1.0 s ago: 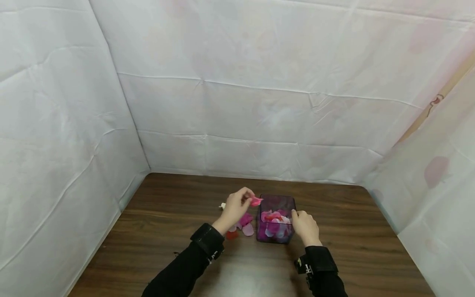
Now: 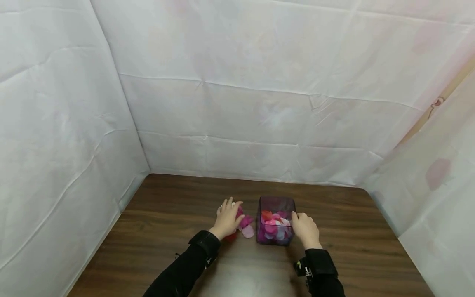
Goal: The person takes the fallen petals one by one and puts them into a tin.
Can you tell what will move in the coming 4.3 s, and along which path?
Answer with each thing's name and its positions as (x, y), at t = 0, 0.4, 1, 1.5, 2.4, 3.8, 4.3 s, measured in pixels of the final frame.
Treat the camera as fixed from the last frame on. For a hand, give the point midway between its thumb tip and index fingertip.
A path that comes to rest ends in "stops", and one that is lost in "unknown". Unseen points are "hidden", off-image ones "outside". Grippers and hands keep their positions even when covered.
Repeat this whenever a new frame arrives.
deep pink petal: hidden hidden (232, 212) (250, 207) hidden hidden hidden
red petal: hidden hidden (215, 245) hidden hidden (237, 233) (285, 216)
left hand: (242, 210) (233, 225) (233, 216) (247, 211) (267, 203) (240, 233) (285, 216)

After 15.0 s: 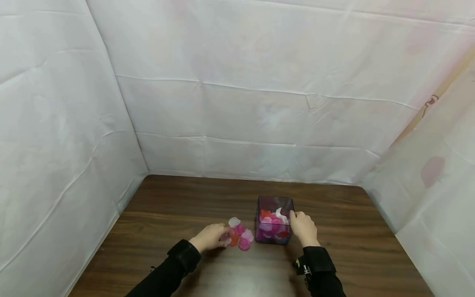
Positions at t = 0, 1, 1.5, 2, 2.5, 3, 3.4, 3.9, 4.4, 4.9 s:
pale pink petal: (225, 237) (272, 204) hidden hidden hidden hidden hidden hidden hidden hidden
magenta petal: hidden hidden hidden (225, 236) (220, 236) (238, 212) (272, 212) (273, 214) hidden hidden
left hand: (229, 241) (267, 206) (267, 210) (222, 232) (214, 237) (235, 214) (270, 213) (273, 217) (236, 232) (225, 244)

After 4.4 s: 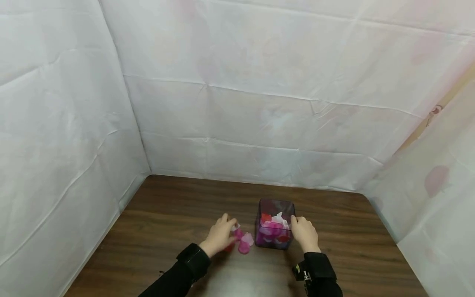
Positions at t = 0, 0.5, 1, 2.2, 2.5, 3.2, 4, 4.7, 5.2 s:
red petal: (230, 247) (228, 241) (240, 217) (277, 223) stops
pink petal: (229, 238) (229, 238) (229, 238) (229, 238) (229, 238) (242, 222) (274, 217) hidden hidden
left hand: (237, 233) (226, 245) (240, 220) (240, 216) unknown

